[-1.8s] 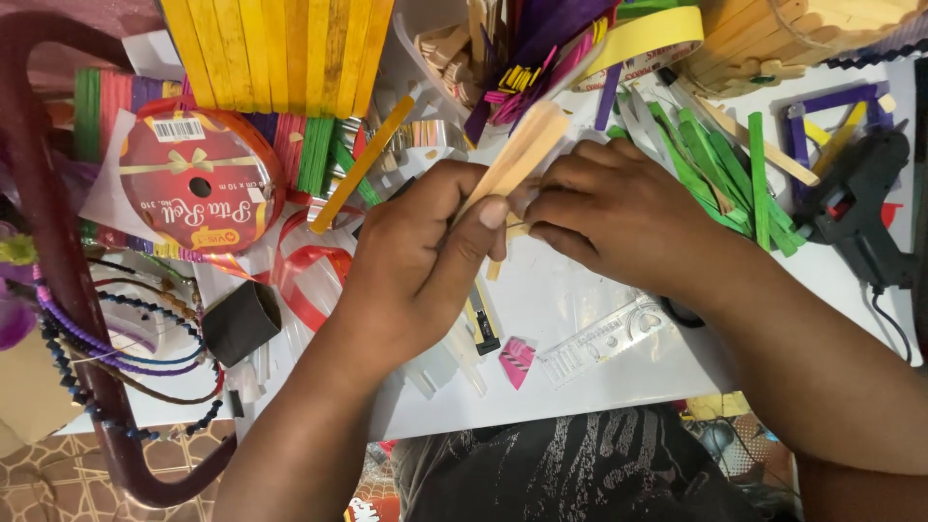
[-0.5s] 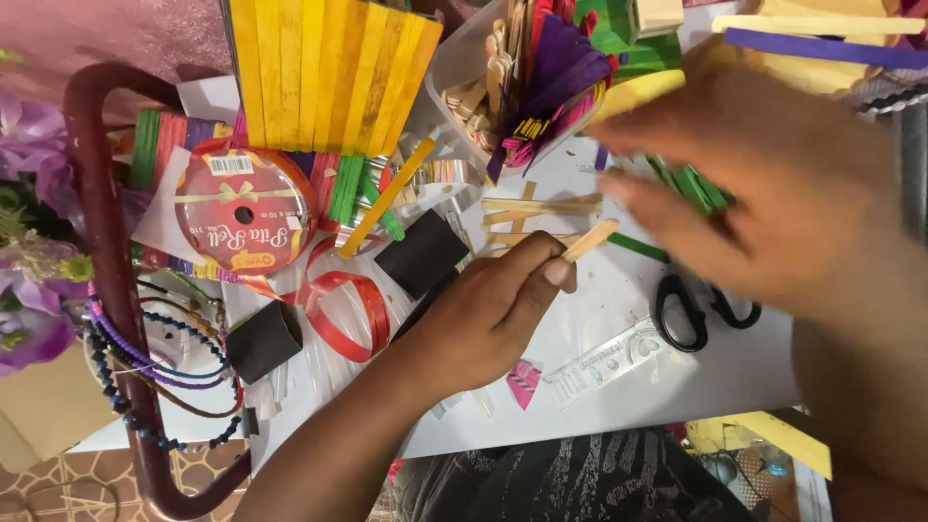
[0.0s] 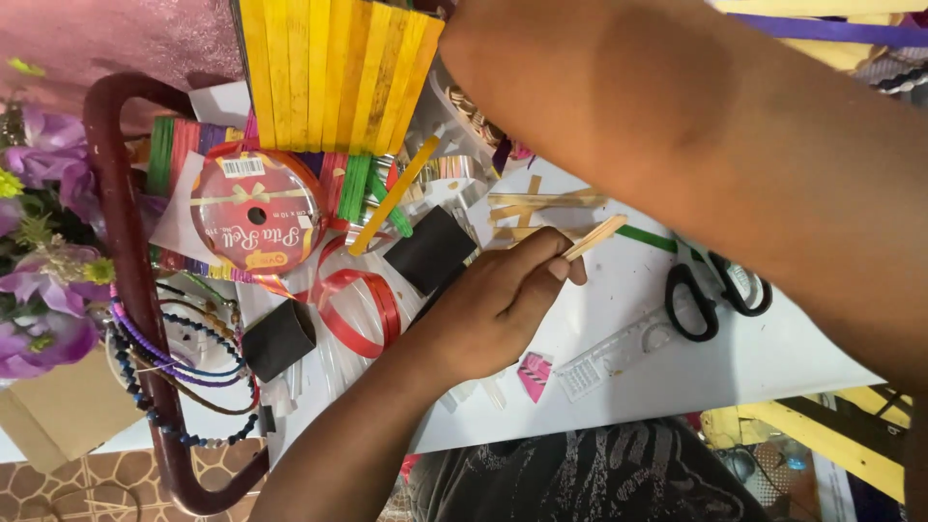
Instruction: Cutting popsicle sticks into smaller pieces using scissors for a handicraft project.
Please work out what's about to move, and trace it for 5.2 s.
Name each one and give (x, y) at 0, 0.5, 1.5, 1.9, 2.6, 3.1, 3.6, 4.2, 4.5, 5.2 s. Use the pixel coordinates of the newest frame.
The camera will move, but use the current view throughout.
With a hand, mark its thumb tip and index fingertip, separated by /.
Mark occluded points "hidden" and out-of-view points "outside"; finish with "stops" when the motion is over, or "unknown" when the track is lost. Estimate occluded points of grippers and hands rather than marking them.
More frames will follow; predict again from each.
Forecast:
black-handled scissors: (703, 268) (703, 268) (703, 268) (703, 268) (703, 268) (703, 268) (703, 268) (738, 270) (797, 312) (685, 318)
small bunch of plain popsicle sticks: (577, 251) (611, 313) (601, 317) stops
plain wooden popsicle stick: hidden (613, 106) (659, 187) (621, 245) (615, 222) (606, 254) (571, 249) (570, 256) (571, 260) (579, 276)
left hand: (559, 263)/(573, 282) (589, 317)/(581, 315) (528, 232)/(530, 248) (584, 259)/(582, 249) (559, 256)/(549, 228) (581, 269)/(592, 249) (566, 262)/(579, 254) (573, 261)/(586, 262) (572, 268)/(587, 271) (581, 287)/(596, 264)

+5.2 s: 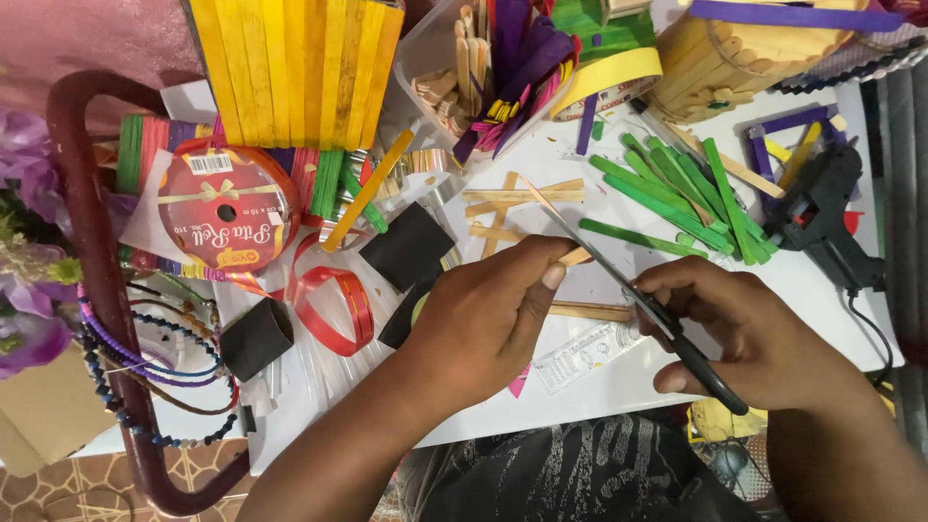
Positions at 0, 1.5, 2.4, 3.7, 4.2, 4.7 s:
black-handled scissors: (641, 300) (656, 275) (751, 215) (648, 295) (636, 289) (635, 289)
plain wooden popsicle stick: (551, 265) (552, 268) (596, 251) (571, 275) (559, 270) (558, 271)
left hand: (553, 276)/(568, 253) (561, 279)/(593, 207) (528, 260)/(503, 255) (571, 290)/(589, 256) (557, 284)/(572, 257) (552, 288)/(569, 257)
right hand: (659, 388)/(638, 291) (649, 352)/(655, 276) (668, 267)/(720, 207) (661, 381)/(644, 292) (651, 367)/(635, 285) (649, 361)/(638, 287)

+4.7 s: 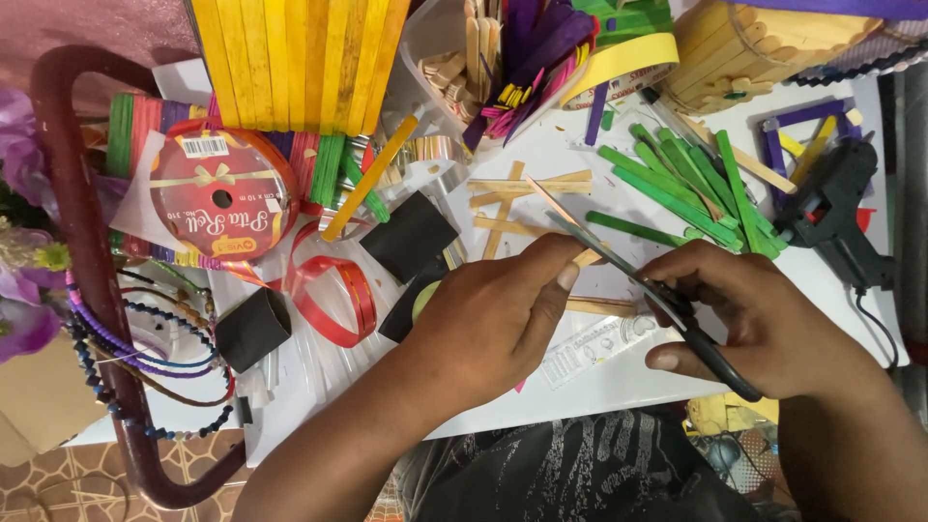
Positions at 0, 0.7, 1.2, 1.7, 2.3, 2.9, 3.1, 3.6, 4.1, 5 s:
black-handled scissors: (647, 287) (695, 268) (687, 226) (678, 222) (672, 216) stops
plain wooden popsicle stick: (566, 267) (565, 273) (578, 293) (560, 287) (560, 287) (566, 262) (566, 233) (556, 227) (556, 227) hidden
trimmed plain popsicle stick: (528, 229) (528, 229) (528, 229) (528, 229) (544, 245) (558, 219) (574, 184) (622, 182) (619, 191) (594, 220)
left hand: (559, 284)/(576, 253) (561, 284)/(577, 269) (566, 304)/(591, 300) (519, 231)/(533, 197) (500, 208)/(522, 179) (517, 262)/(519, 267) (513, 231)/(524, 229) (545, 298)/(538, 289) (551, 286)/(544, 286) (561, 254)/(559, 205)
right hand: (654, 360)/(645, 285) (681, 337)/(695, 267) (695, 276)/(714, 217) (677, 267)/(689, 228) (583, 239)/(597, 242) (591, 223)/(584, 218) (622, 197)/(615, 188) (678, 200)/(667, 199) (643, 217)/(645, 219) (653, 261)/(630, 232)

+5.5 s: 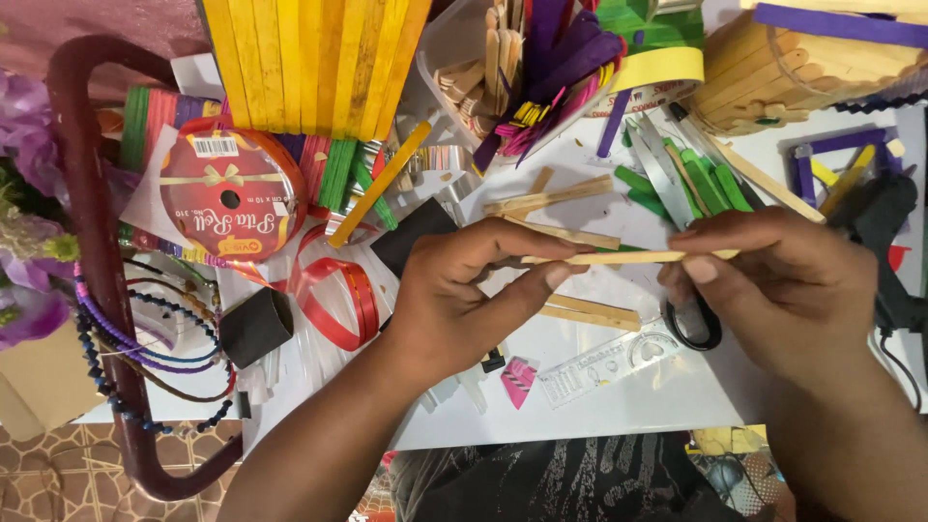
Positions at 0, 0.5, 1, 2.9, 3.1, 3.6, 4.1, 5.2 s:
trimmed plain popsicle stick: (638, 257) (656, 262) (662, 248) (635, 243) (627, 246) (617, 256) (647, 238) (631, 246)
plain wooden popsicle stick: hidden hidden hidden hidden hidden hidden (609, 6) (638, 241)
left hand: (565, 276)/(569, 252) (566, 274)/(566, 265) (558, 268)/(565, 255) (568, 297)/(581, 271) (572, 294)/(570, 274) (562, 290)/(582, 268) (571, 287)/(576, 263) (565, 281)/(584, 236)
right hand: (692, 268)/(682, 239) (685, 278)/(685, 246) (723, 245)/(704, 227) (787, 90)/(842, 154) (633, 55)/(567, 73) outside/(676, 18) outside/(725, 45) (730, 224)/(738, 225)

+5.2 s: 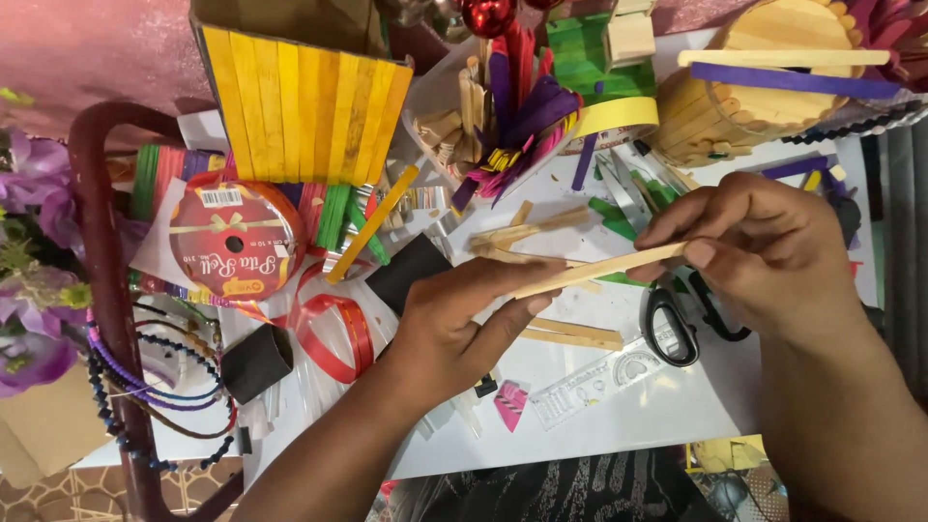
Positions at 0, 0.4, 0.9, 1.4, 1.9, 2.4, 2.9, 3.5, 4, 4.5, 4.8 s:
black-handled scissors: (670, 268) (670, 268) (670, 268) (670, 268) (670, 268) (670, 268) (693, 279) (661, 344) (650, 341) (645, 338) (688, 316)
trimmed plain popsicle stick: (597, 271) (578, 269) (571, 261) (581, 267) (578, 285) (552, 284) (550, 284) (564, 300) stops
plain wooden popsicle stick: (606, 265) (607, 265) (579, 258) (573, 268) (582, 284) (557, 283) (555, 281) (569, 298) stops
left hand: (543, 305)/(556, 264) (521, 288)/(535, 265) (519, 289)/(524, 259) (508, 275)/(503, 269) (543, 306)/(545, 293) (547, 296)/(543, 289) (548, 298)/(566, 255) (553, 315)/(572, 285) (556, 318)/(575, 292) (557, 320)/(582, 295) (545, 317)/(592, 275)
right hand: (687, 248)/(693, 248) (683, 268)/(661, 223) (665, 253)/(653, 231) (650, 278)/(647, 248) (622, 284)/(613, 271) (696, 314)/(726, 282) (699, 338)/(710, 254) (662, 430)/(642, 337) (658, 422)/(630, 330) (644, 417)/(636, 332) (661, 393)/(663, 322)

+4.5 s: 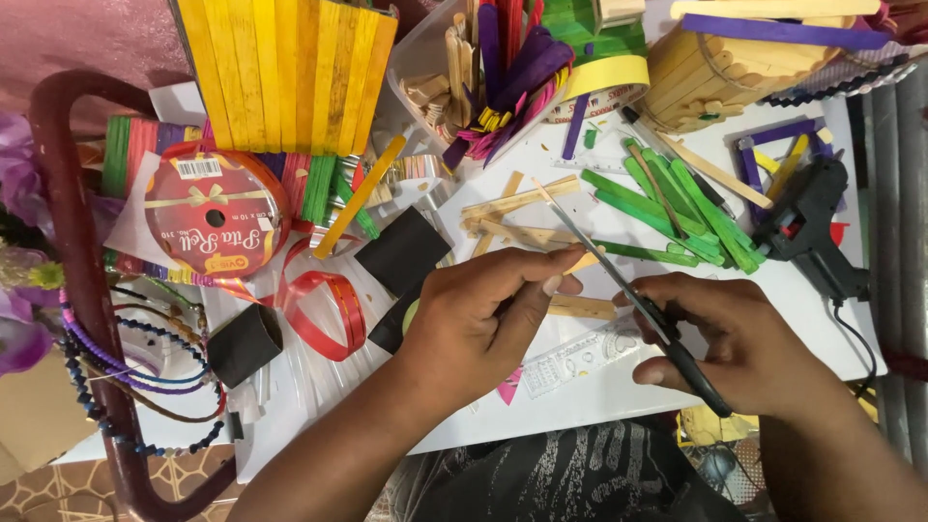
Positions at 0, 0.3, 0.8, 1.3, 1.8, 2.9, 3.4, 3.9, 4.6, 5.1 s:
black-handled scissors: (638, 302) (681, 276) (715, 233) (679, 242) (645, 298) (635, 301) (700, 266) (671, 230) stops
trimmed plain popsicle stick: (563, 271) (556, 267) (565, 258) (586, 277) (557, 276) (560, 277) (536, 251) (548, 250) (586, 278) (558, 225)
plain wooden popsicle stick: (566, 270) (559, 266) (565, 257) (590, 275) (561, 274) (562, 276) (538, 250) (551, 250) (517, 232) (542, 257)
left hand: (550, 283)/(575, 256) (538, 281)/(585, 232) (516, 256)/(485, 240) (541, 299)/(580, 268) (550, 290)/(564, 263) (549, 296)/(569, 259) (532, 265)/(538, 250) (542, 241)/(557, 243) (524, 240)/(509, 229) (547, 272)/(520, 258)
right hand: (638, 382)/(628, 300) (654, 358)/(655, 287) (635, 306)/(661, 242) (623, 292)/(639, 231) (647, 378)/(623, 291) (633, 377)/(615, 305) (695, 328)/(718, 276) (689, 296)/(694, 240) (641, 326)/(636, 304) (603, 289)/(592, 260)

